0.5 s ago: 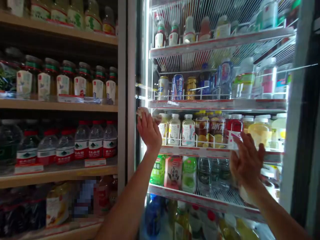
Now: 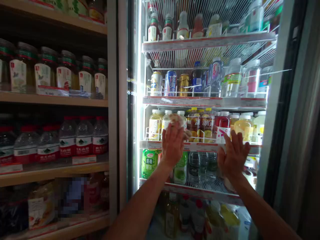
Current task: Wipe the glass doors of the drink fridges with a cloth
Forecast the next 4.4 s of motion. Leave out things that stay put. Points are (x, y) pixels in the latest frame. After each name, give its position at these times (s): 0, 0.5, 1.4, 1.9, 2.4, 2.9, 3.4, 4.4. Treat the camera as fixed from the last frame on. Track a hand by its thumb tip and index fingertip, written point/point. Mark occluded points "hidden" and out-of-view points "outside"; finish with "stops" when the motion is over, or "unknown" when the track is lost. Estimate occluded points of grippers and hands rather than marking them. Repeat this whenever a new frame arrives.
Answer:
beige cleaning cloth: (177, 125) (162, 131) (178, 168) (162, 179) (186, 171) (193, 136) (223, 138) (262, 178)
left hand: (174, 136)/(175, 123) (168, 142)/(171, 131) (170, 174)/(177, 167) (157, 188)/(165, 183) (175, 179)/(184, 174) (191, 159)/(200, 151) (212, 145)/(227, 139) (249, 188)/(260, 185)
right hand: (218, 147)/(224, 134) (217, 147)/(224, 133) (214, 151)/(223, 136) (202, 192)/(194, 176) (208, 186)/(206, 174) (224, 178)/(226, 165) (242, 168)/(246, 154) (281, 178)/(291, 163)

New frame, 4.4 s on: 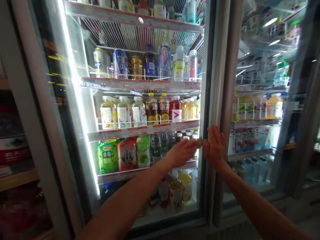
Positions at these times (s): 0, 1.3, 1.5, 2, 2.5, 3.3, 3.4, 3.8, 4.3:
beige cleaning cloth: (198, 143) (141, 162) (109, 136) (110, 134) (188, 125) (189, 142) (199, 144) (192, 149) (193, 151)
left hand: (190, 153)/(197, 149) (130, 168)/(140, 162) (110, 157)/(118, 147) (109, 147)/(99, 133) (103, 158)/(84, 144) (111, 166)/(95, 151) (112, 166)/(96, 152) (118, 178)/(106, 163) (117, 178)/(106, 163)
right hand: (206, 140)/(209, 127) (156, 154)/(150, 142) (150, 157)/(142, 146) (110, 154)/(96, 143) (174, 132)/(181, 120) (179, 153)/(179, 141) (184, 152)/(190, 141) (178, 159)/(181, 148) (182, 161)/(186, 150)

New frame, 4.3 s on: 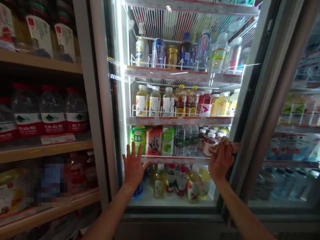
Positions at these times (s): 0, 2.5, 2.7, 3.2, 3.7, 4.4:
beige cleaning cloth: (226, 146) (200, 84) (152, 93) (125, 108) (142, 69) (243, 81)
left hand: (148, 159)/(141, 144) (152, 137)/(141, 122) (147, 140)/(139, 125) (122, 143)/(115, 130) (123, 121)/(114, 106) (164, 114)/(153, 97)
right hand: (210, 154)/(218, 144) (191, 88)/(194, 79) (153, 103)/(150, 90) (127, 116)/(112, 108) (133, 95)/(123, 82) (223, 90)/(229, 76)

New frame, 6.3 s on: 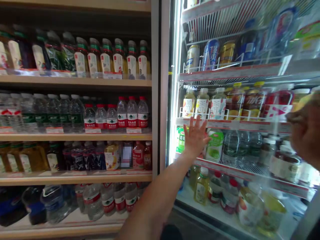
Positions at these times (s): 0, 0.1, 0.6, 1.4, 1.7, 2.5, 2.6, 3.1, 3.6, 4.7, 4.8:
beige cleaning cloth: hidden hidden outside (284, 113) (256, 125) (221, 118) (218, 119) (187, 104) (206, 112) (213, 133) (199, 125)

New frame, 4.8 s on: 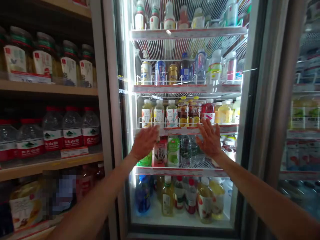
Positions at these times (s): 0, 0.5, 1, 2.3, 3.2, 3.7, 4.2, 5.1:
beige cleaning cloth: (153, 135) (150, 132) (142, 138) (171, 132) (193, 135) (210, 141) (212, 151) (215, 166)
left hand: (154, 139)/(160, 130) (149, 140)/(152, 130) (148, 147)/(153, 138) (169, 142)/(170, 131) (157, 155)/(149, 139) (158, 160)/(150, 144) (157, 161)/(151, 147) (156, 170)/(152, 156)
right hand: (196, 135)/(198, 122) (195, 135)/(199, 122) (195, 135)/(197, 122) (177, 145)/(172, 132) (196, 145)/(193, 133) (198, 152)/(196, 142) unknown

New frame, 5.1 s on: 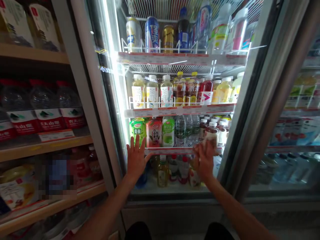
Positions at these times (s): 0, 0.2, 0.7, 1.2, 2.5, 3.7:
beige cleaning cloth: (208, 146) (224, 148) (214, 149) (168, 161) (122, 143) (230, 124)
left hand: (151, 152)/(145, 138) (151, 157)/(146, 143) (151, 158)/(147, 145) (148, 161)/(146, 149) (116, 155)/(107, 142) (167, 141)/(162, 127)
right hand: (202, 153)/(205, 143) (206, 157)/(208, 147) (200, 160)/(203, 150) (170, 164)/(160, 158) (124, 145)/(117, 141) (219, 131)/(224, 120)

